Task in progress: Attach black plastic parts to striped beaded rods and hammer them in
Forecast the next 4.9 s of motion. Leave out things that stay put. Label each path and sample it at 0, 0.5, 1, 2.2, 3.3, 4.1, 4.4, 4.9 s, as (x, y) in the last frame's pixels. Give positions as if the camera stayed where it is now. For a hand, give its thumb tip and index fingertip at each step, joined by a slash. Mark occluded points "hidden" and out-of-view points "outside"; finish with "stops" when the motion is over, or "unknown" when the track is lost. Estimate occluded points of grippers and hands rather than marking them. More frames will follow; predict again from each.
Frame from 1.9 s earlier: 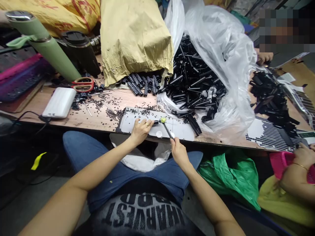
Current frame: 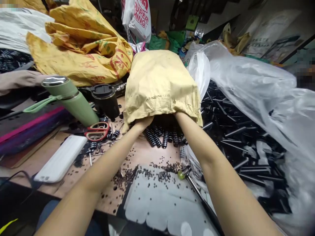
striped beaded rod: hidden hidden hidden outside (195, 210) outside outside outside

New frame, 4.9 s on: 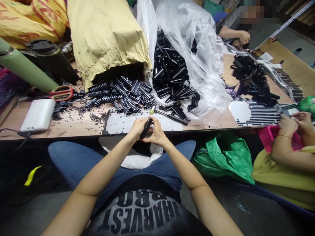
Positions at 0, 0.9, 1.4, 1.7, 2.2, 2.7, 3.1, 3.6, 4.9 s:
small hammer with yellow-green head: (168, 115) (167, 122) (154, 126) (148, 128) (161, 124) stops
black plastic part: (147, 128) (147, 123) (141, 125) (140, 124) hidden hidden hidden hidden hidden
striped beaded rod: hidden hidden hidden hidden hidden (143, 112) (145, 116) hidden (135, 125)
black plastic part: hidden hidden hidden hidden hidden (170, 111) (161, 108) (156, 116) (151, 128)
left hand: (150, 118)/(152, 120) (143, 126)/(149, 121) (156, 138)/(152, 122) (150, 132)/(152, 123) (134, 101)/(128, 99) (150, 113)/(148, 113) (152, 114)/(151, 114) unknown
right hand: (142, 138)/(149, 115) (170, 127)/(168, 132) (156, 134)/(155, 139) (156, 133)/(157, 139) (176, 117)/(175, 116) (167, 114)/(169, 111) (163, 113)/(162, 115) (150, 120)/(160, 109) (146, 142)/(151, 114)

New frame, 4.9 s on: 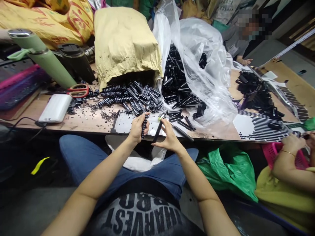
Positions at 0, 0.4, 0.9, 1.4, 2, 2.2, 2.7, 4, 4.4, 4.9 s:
small hammer with yellow-green head: (176, 128) (176, 128) (176, 128) (170, 125) (166, 124) (147, 133) (164, 126) (173, 129) stops
striped beaded rod: (144, 127) (148, 133) (153, 129) (150, 125) (145, 127) (145, 127) (152, 158) hidden hidden hidden
black plastic part: (157, 132) (152, 132) (155, 127) (151, 125) (145, 126) (145, 126) (152, 158) hidden hidden hidden
striped beaded rod: hidden hidden hidden hidden hidden hidden hidden (141, 123) (145, 127) (147, 130)
black plastic part: hidden hidden hidden hidden hidden hidden hidden (156, 136) (152, 128) (150, 128)
left hand: (145, 113)/(150, 113) (151, 118)/(154, 123) (156, 127)/(156, 120) (147, 128)/(153, 124) (156, 134)/(155, 123) (156, 135)/(156, 123) (138, 109)/(135, 106) (145, 114)/(148, 113) (147, 115)/(151, 113) (152, 117)/(154, 116)
right hand: (152, 145)/(160, 118) (148, 146)/(152, 118) (150, 137)/(156, 118) (174, 130)/(174, 134) (169, 137)/(166, 141) (155, 141)/(155, 144) (171, 129)/(174, 131) (152, 146)/(155, 122) (146, 145)/(154, 113) (144, 142)/(152, 115)

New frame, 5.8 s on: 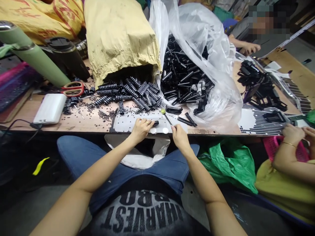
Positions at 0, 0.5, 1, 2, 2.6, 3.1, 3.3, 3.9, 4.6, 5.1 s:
small hammer with yellow-green head: (169, 122) (157, 129) (165, 122) hidden (176, 131) (176, 131) (176, 131) (170, 122) (143, 133) (167, 124)
striped beaded rod: (152, 124) (146, 126) (156, 134) hidden hidden hidden hidden hidden hidden hidden
black plastic part: (153, 123) (146, 124) (156, 135) hidden hidden hidden hidden hidden hidden hidden
striped beaded rod: hidden hidden hidden (151, 117) (146, 123) (146, 130) (147, 130) (149, 123) (142, 126) hidden
black plastic part: hidden hidden hidden (161, 116) (155, 124) (150, 128) (150, 128) (151, 122) (142, 124) hidden
left hand: (149, 126)/(155, 121) (158, 135)/(158, 122) (149, 124)/(151, 118) (159, 120)/(156, 119) (150, 113)/(152, 110) (152, 116)/(154, 115) (152, 116)/(155, 118) (147, 126)/(152, 121) (153, 130)/(155, 119) (135, 101)/(133, 98)
right hand: (173, 127)/(173, 129) (160, 135)/(158, 137) (168, 127)/(171, 130) (163, 116)/(164, 113) (148, 138)/(157, 109) (145, 140)/(151, 114) (147, 138)/(151, 114) (173, 126)/(174, 129) (147, 134)/(150, 135) (172, 122)/(173, 123)

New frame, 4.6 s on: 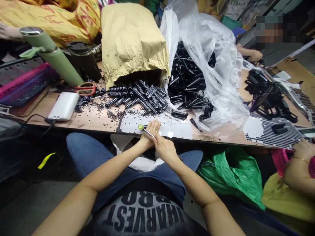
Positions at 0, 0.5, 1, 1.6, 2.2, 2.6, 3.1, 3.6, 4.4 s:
small hammer with yellow-green head: (150, 134) (172, 127) (181, 134) (181, 134) (181, 134) (178, 132) (172, 130) (168, 125) hidden
striped beaded rod: hidden hidden (150, 112) (152, 121) (155, 130) (156, 127) (155, 127) (156, 128) hidden
black plastic part: hidden hidden (167, 111) (160, 126) (158, 128) (158, 125) (156, 126) (158, 127) hidden
left hand: (159, 132)/(161, 122) (142, 103)/(140, 99) (155, 111)/(152, 111) (156, 112)/(158, 110) (162, 116)/(163, 120) (154, 129)/(159, 124) (157, 133)/(159, 124) (157, 129)/(160, 125) (161, 112)/(158, 111)
right hand: (153, 136)/(155, 137) (177, 125)/(179, 126) (169, 116)/(170, 117) (153, 140)/(165, 110) (151, 140)/(161, 115) (166, 131)/(170, 124) (173, 135)/(172, 138) (170, 129)/(170, 132) (167, 120)/(166, 116)

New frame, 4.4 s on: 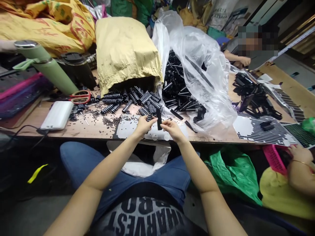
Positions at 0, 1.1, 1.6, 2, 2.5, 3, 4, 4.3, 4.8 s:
small hammer with yellow-green head: hidden (179, 137) (178, 135) (168, 136) (157, 132) (170, 133) (179, 136) (182, 136) (182, 136)
striped beaded rod: (150, 118) (151, 136) (156, 130) (154, 129) (149, 129) (155, 129) hidden hidden hidden
black plastic part: (159, 119) (153, 134) (158, 129) (156, 129) (149, 128) (156, 127) hidden hidden hidden
striped beaded rod: hidden hidden hidden hidden hidden hidden (155, 126) (151, 124) (151, 131)
left hand: (156, 118)/(153, 117) (155, 123)/(157, 124) (154, 133)/(159, 128) (152, 132)/(158, 128) (161, 137)/(160, 125) (154, 132)/(158, 129) (161, 129)/(157, 128) (159, 122)/(156, 123) (156, 119)/(158, 118)
right hand: (162, 125)/(161, 121) (150, 145)/(154, 121) (168, 134)/(172, 127) (172, 137)/(172, 139) (157, 137)/(157, 137) (173, 136)/(173, 140) (162, 127)/(159, 122) (153, 136)/(158, 113) (151, 145)/(159, 117)

